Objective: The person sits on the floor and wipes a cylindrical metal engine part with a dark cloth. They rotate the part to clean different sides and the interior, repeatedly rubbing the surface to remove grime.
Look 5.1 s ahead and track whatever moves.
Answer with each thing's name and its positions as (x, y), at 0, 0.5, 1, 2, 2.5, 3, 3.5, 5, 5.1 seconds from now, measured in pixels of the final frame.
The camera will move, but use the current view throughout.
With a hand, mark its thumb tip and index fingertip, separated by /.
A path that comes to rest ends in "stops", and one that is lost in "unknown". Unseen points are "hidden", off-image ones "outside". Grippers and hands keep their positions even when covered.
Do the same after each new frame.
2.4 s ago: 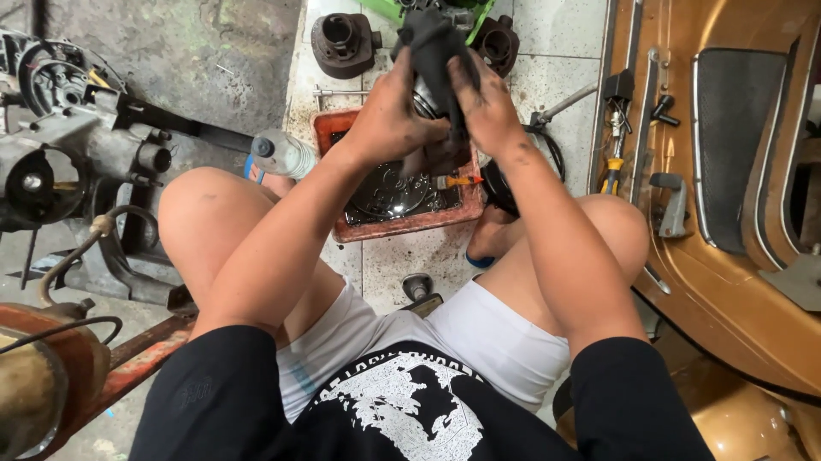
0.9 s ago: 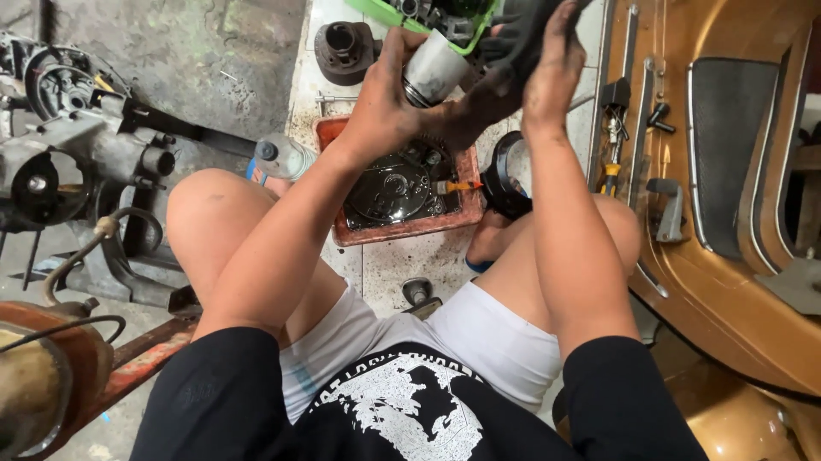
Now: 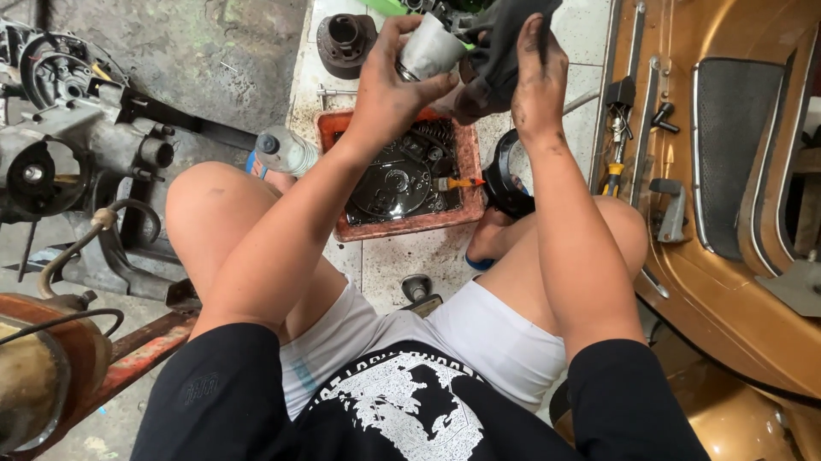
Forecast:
silver metal piston: (428, 49) (435, 52) (441, 55) (415, 125) (434, 110) (454, 95) (474, 69) (438, 91) (427, 88)
dark grey cloth: (500, 51) (443, 77) (502, 73) (461, 97) (461, 100) (488, 66) (497, 69) (460, 93) (446, 74)
left hand: (454, 80)/(428, 31) (450, 102)/(445, 62) (454, 88)/(436, 29) (407, 142)/(409, 105) (412, 142)/(431, 125) (455, 116)/(461, 70) (492, 99)/(499, 48) (447, 128)/(431, 58) (444, 125)/(421, 59)
right hand: (535, 27)/(526, 44) (447, 85)/(472, 16) (551, 14)/(535, 27) (476, 89)/(479, 59) (496, 88)/(491, 68) (521, 59)/(519, 45) (499, 66)/(496, 34) (461, 53)/(446, 41) (445, 63)/(437, 38)

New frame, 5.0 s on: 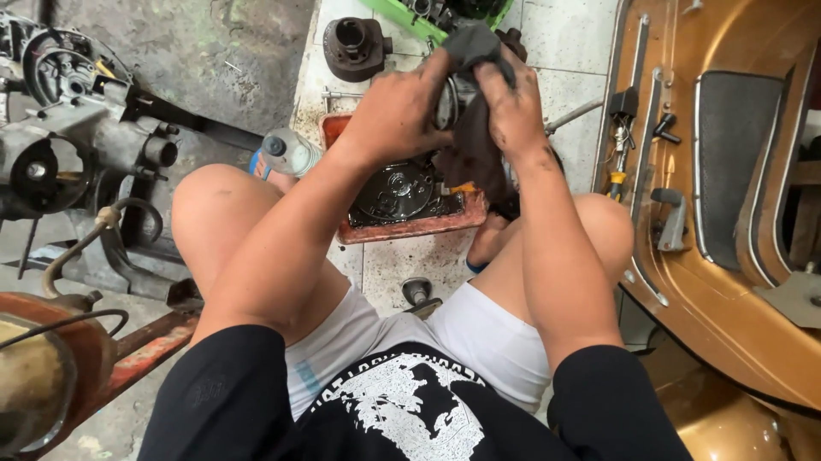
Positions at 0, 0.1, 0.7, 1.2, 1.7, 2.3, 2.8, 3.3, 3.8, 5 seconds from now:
silver metal piston: (452, 100) (442, 97) (445, 108) (421, 56) (455, 98) (430, 47) (470, 50) (429, 20) (417, 8) hidden
dark grey cloth: (475, 102) (463, 84) (466, 99) (480, 49) (468, 103) (455, 74) (472, 102) (452, 59) (446, 60) (480, 51)
left hand: (459, 136)/(446, 67) (456, 133)/(436, 68) (468, 129)/(439, 90) (449, 90)/(445, 19) (474, 132)/(456, 67) (434, 52)/(446, 33) (467, 71)/(469, 47) (420, 33)/(448, 31) (416, 34)/(427, 17) (476, 96)/(452, 34)
right hand: (477, 64)/(462, 51) (462, 74)/(454, 48) (487, 56)/(477, 101) (452, 119)/(441, 86) (488, 69)/(471, 76) (431, 93)/(478, 24) (506, 54)/(482, 18) (429, 98)/(441, 43) (441, 107)/(438, 62) (505, 111)/(488, 94)

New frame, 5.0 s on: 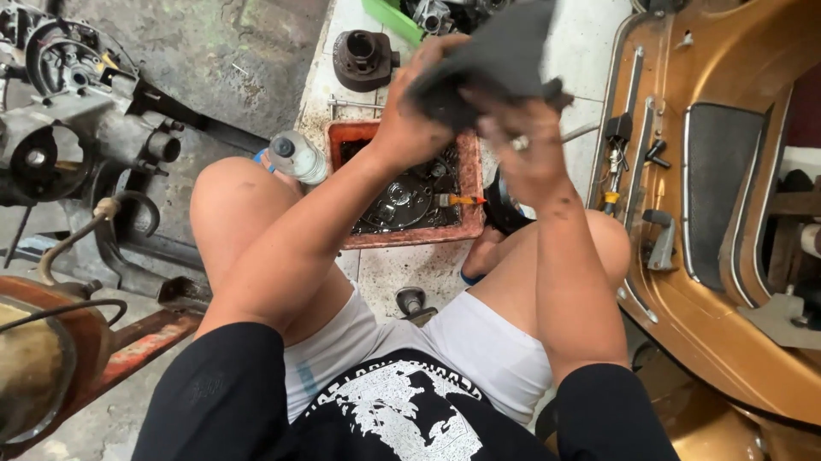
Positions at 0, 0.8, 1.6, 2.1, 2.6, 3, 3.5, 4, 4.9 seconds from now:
silver metal piston: hidden hidden (462, 101) (488, 69) (470, 89) (471, 57) (480, 65) (473, 75) (483, 97)
dark grey cloth: (490, 67) (467, 93) (482, 99) (531, 77) (479, 97) (503, 62) (525, 81) (499, 78) (494, 107)
left hand: (484, 108)/(465, 49) (460, 120)/(461, 121) (484, 122)/(482, 77) (474, 91)/(460, 97) (459, 97)/(462, 95) (452, 80)/(458, 81) (455, 79)/(457, 85) (465, 77)/(458, 74) (486, 124)/(473, 104)
right hand: (511, 125)/(495, 108) (482, 96)/(478, 58) (488, 95)/(477, 85) (568, 55)/(561, 57) (522, 58)/(495, 60) (511, 74)/(514, 42) (590, 45)/(557, 33) (505, 63)/(500, 44) (503, 64)/(502, 49)

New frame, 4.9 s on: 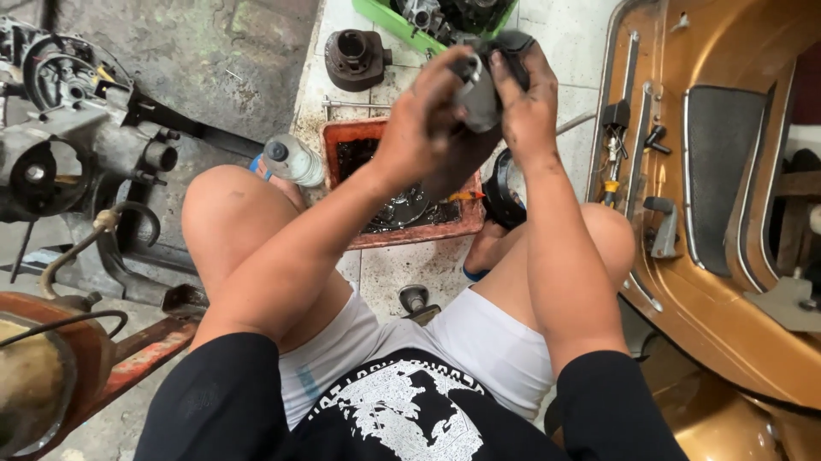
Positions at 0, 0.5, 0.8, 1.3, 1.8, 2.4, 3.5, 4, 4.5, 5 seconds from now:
silver metal piston: (476, 92) (466, 81) (438, 91) (445, 72) (469, 74) (453, 59) hidden hidden (468, 102) (463, 90)
dark grey cloth: (488, 102) (487, 74) (461, 87) (470, 97) (478, 106) (492, 67) (473, 77) (481, 88) (491, 82) (495, 68)
left hand: (480, 120)/(465, 100) (448, 89)/(455, 58) (433, 99)/(456, 51) (447, 88)/(447, 55) (449, 102)/(465, 63) (455, 74)/(450, 69) (445, 109)/(459, 84) (436, 117)/(467, 96) (440, 117)/(452, 110) (448, 96)/(447, 96)
right hand: (495, 58)/(494, 43) (489, 68)/(474, 56) (457, 93)/(454, 67) (458, 90)/(468, 54) (505, 48)/(493, 45) (515, 85)/(505, 70) (462, 89)/(484, 57) (476, 87)/(467, 63) (507, 61)/(490, 75) (504, 57)/(485, 74)

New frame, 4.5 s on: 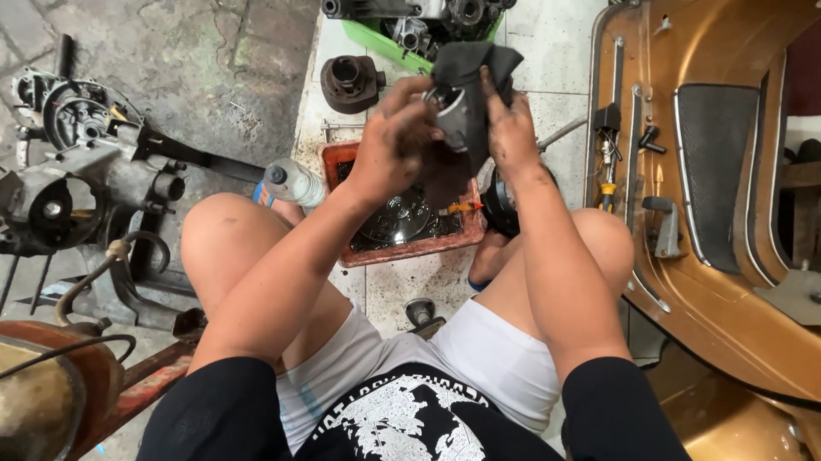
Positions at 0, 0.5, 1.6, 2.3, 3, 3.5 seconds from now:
silver metal piston: (452, 118) (446, 107) (434, 119) (433, 108) (443, 88) hidden
dark grey cloth: (472, 97) (475, 84) (466, 98) (465, 95) (503, 65) (432, 110)
left hand: (426, 134)/(435, 127) (431, 114)/(429, 114) (439, 126)/(454, 92) (433, 135)/(449, 125) (431, 102)/(431, 111) (436, 117)/(428, 86)
right hand: (485, 77)/(472, 91) (481, 74)/(467, 91) (441, 119)/(449, 82) (442, 101)/(443, 101) (561, 76)/(511, 56) (450, 101)/(440, 91)

